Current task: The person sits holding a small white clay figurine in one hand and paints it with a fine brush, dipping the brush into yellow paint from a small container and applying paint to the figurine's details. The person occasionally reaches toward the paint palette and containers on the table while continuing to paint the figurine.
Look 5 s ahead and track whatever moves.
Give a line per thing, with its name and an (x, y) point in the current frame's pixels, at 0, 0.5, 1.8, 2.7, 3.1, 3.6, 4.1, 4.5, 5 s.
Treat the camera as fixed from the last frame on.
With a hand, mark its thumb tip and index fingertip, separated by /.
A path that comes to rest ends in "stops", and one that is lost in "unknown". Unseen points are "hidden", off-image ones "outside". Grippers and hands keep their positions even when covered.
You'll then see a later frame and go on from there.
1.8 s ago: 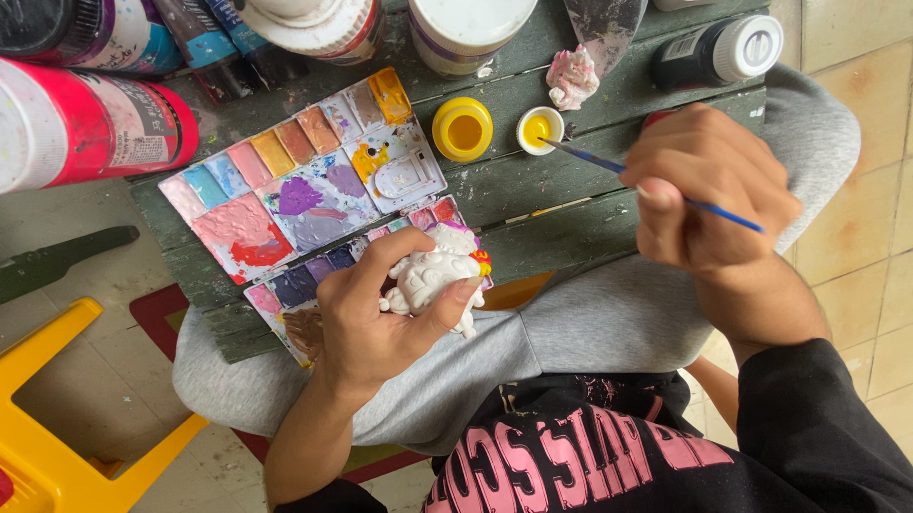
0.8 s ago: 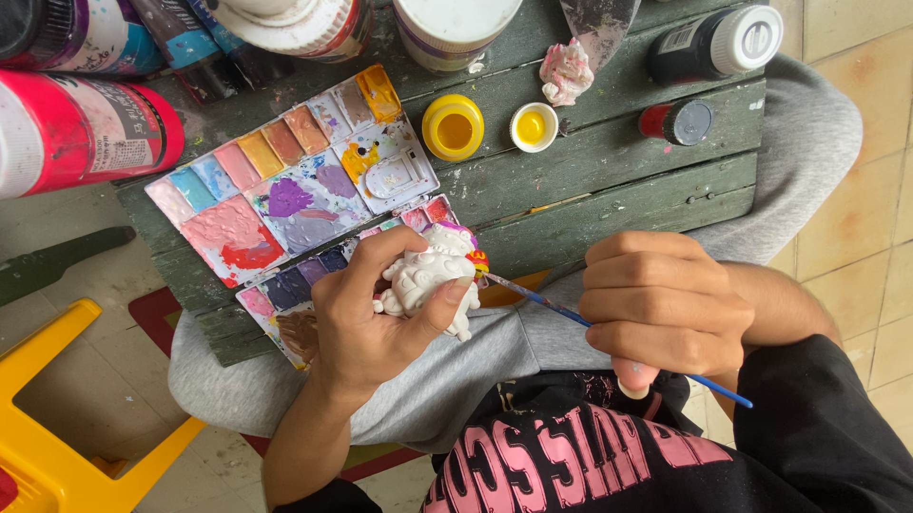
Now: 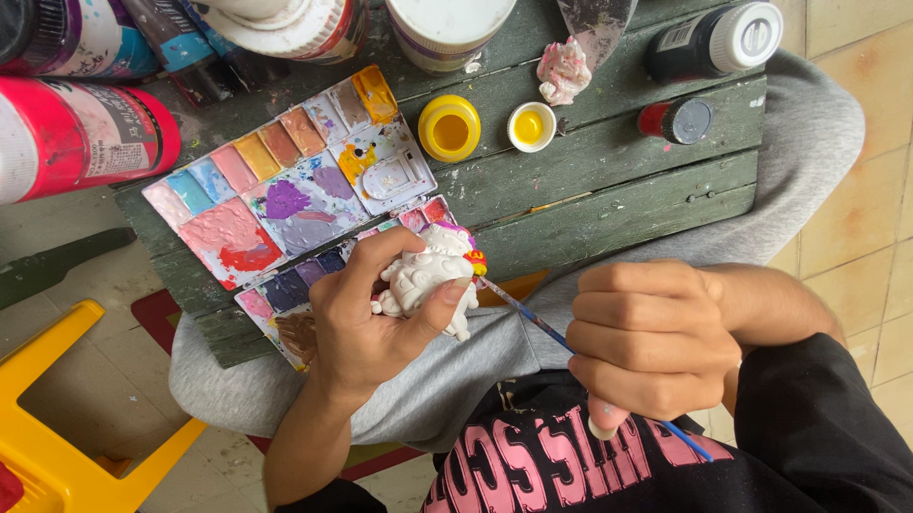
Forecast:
small white clay figurine: (431, 276) (429, 278) (427, 288) (436, 290) stops
fine blue paintbrush: (593, 365) (593, 375) (585, 395) (619, 400) (626, 398) (632, 392) (637, 388) (630, 393) (687, 350)
left hand: (456, 282)/(416, 244) (450, 285)/(414, 247) (434, 288)/(407, 251) (439, 312)/(412, 269) stops
right hand: (592, 419)/(579, 353) (596, 429)/(582, 359) (575, 469)/(573, 386) (635, 475)/(602, 377) (635, 466)/(603, 377) (639, 459)/(606, 372) (646, 453)/(607, 368) (647, 454)/(610, 369) (725, 383)/(660, 327)

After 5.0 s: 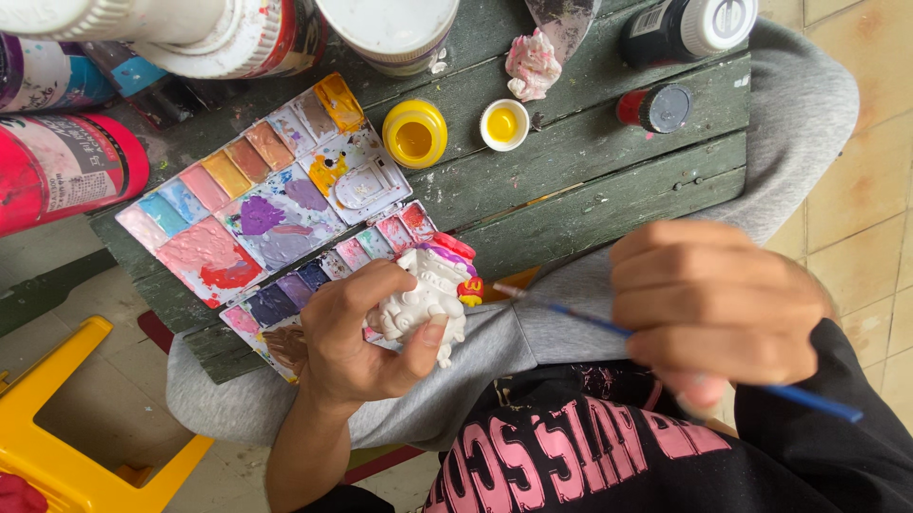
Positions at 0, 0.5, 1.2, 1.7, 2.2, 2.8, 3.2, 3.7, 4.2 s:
small white clay figurine: (431, 294) (424, 285) (420, 279) (451, 297) (463, 340) stops
fine blue paintbrush: (671, 349) (621, 119) (620, 109) (636, 101) (726, 353) (683, 364) (671, 367) (670, 357) (650, 377)
left hand: (432, 320)/(402, 279) (350, 259)/(407, 245) (413, 309)/(422, 237) (461, 315)/(457, 264) (475, 338)/(462, 304) (491, 326)/(465, 304) stops
right hand: (707, 384)/(644, 324) (623, 95)/(616, 102) (626, 78)/(614, 90) (661, 81)/(643, 85) (890, 409)/(811, 358) (765, 422)/(676, 352) (738, 418)/(664, 350) (731, 424)/(657, 351) (707, 435)/(647, 363)

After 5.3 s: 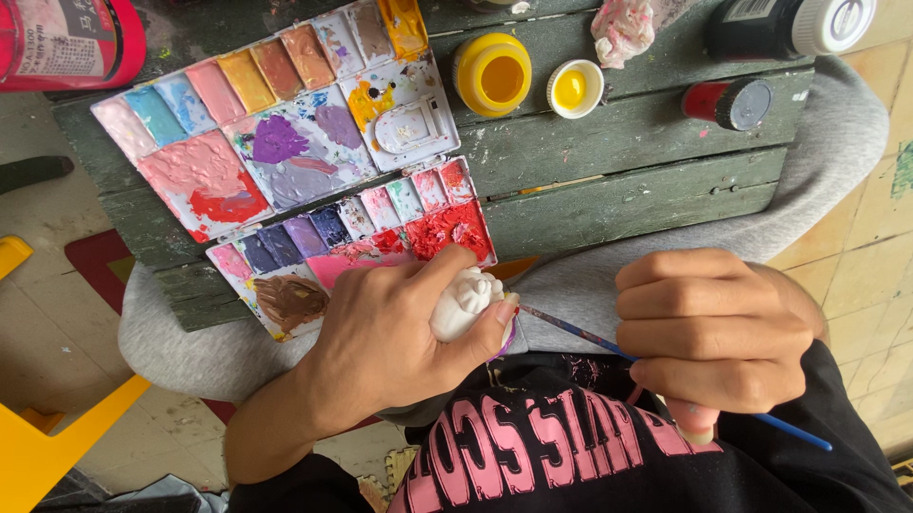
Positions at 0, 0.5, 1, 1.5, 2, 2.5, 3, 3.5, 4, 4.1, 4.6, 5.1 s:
fine blue paintbrush: (671, 375) (665, 372) (665, 370) (668, 359) (720, 341) (708, 116) (724, 121) (709, 362) (678, 358) stops
left hand: (508, 309)/(473, 276) (510, 309)/(474, 279) (509, 309)/(473, 276) (506, 308)/(470, 279) (502, 308)/(471, 275) (479, 292)/(461, 273) (486, 292)/(460, 279) (496, 296)/(468, 282) stops
right hand: (703, 440)/(651, 361) (685, 431)/(639, 358) (688, 429)/(641, 356) (700, 415)/(644, 346) (779, 384)/(689, 322) (749, 107)/(721, 102) (777, 123)/(740, 110) (817, 423)/(720, 358) (745, 419)/(664, 351) (739, 414)/(662, 348) (744, 416)/(668, 349) (738, 421)/(664, 351)

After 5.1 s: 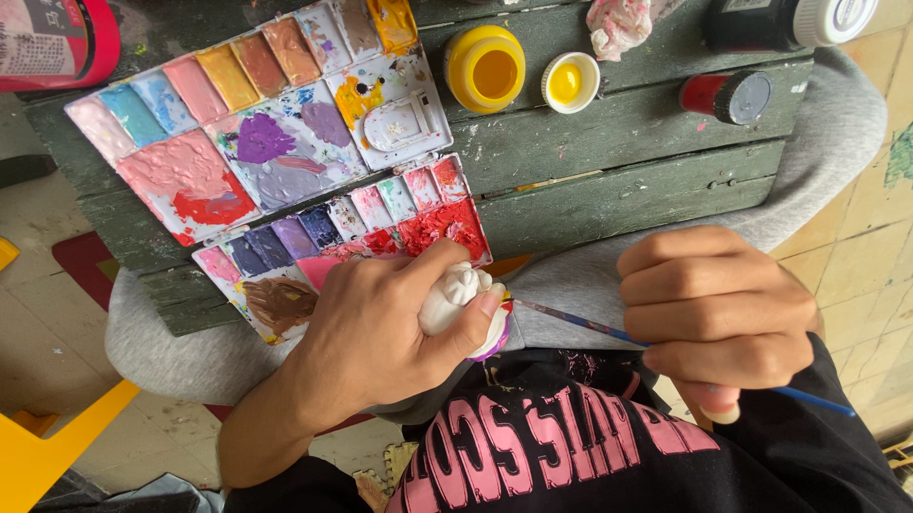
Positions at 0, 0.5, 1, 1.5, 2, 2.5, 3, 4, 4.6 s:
fine blue paintbrush: (680, 355) (695, 353) (686, 357) (686, 359) (753, 164) (695, 114) (742, 264) (691, 368) (675, 366)
left hand: (493, 297)/(462, 285) (493, 298)/(462, 285) (493, 299)/(464, 282) (489, 300)/(466, 278) (477, 297)/(460, 262) (477, 294)/(459, 263) (481, 298)/(465, 265) stops
right hand: (737, 420)/(662, 349) (753, 424)/(671, 350) (745, 413)/(667, 346) (744, 426)/(663, 351) (787, 175)/(734, 160) (719, 88)/(696, 93) (911, 316)/(806, 266) (769, 434)/(688, 362) (724, 433)/(658, 359)

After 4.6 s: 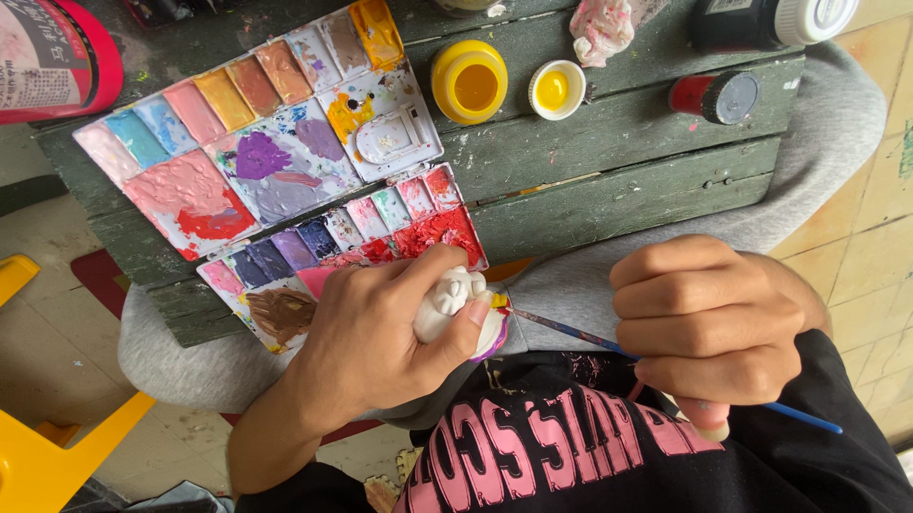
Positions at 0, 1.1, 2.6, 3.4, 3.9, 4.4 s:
small white clay figurine: (461, 311) (474, 334) (469, 331) (472, 325) (465, 316) (466, 313)
fine blue paintbrush: (672, 368) (721, 333) (720, 333) (719, 342) (717, 333) (711, 321)
left hand: (483, 306)/(464, 276) (461, 323)/(497, 292) (456, 322)/(488, 290) (465, 319)/(486, 287) (474, 318)/(477, 267) (481, 321)/(475, 259)
right hand: (722, 434)/(655, 361) (871, 350)/(762, 326) (872, 368)/(756, 331) (853, 371)/(743, 334) (847, 373)/(737, 330) (821, 366)/(706, 322)

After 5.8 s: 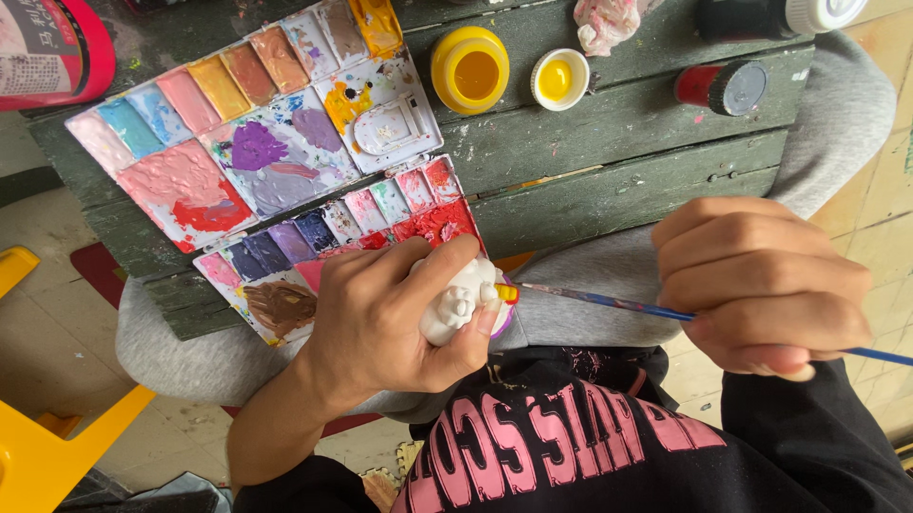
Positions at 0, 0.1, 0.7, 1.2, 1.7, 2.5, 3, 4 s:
fine blue paintbrush: (710, 321) (714, 338) (699, 376) (680, 389) (703, 364) (668, 384) stops
left hand: (484, 307)/(471, 248) (486, 303)/(469, 244) (488, 296)/(466, 246) (489, 291)/(465, 250) (489, 293)/(467, 244) (500, 291)/(471, 246) stops
right hand: (802, 381)/(703, 317) (819, 415)/(718, 332) (752, 461)/(683, 360) (738, 471)/(676, 372) (752, 438)/(684, 347) (704, 461)/(645, 359) (715, 454)/(656, 356) (682, 467)/(657, 352)

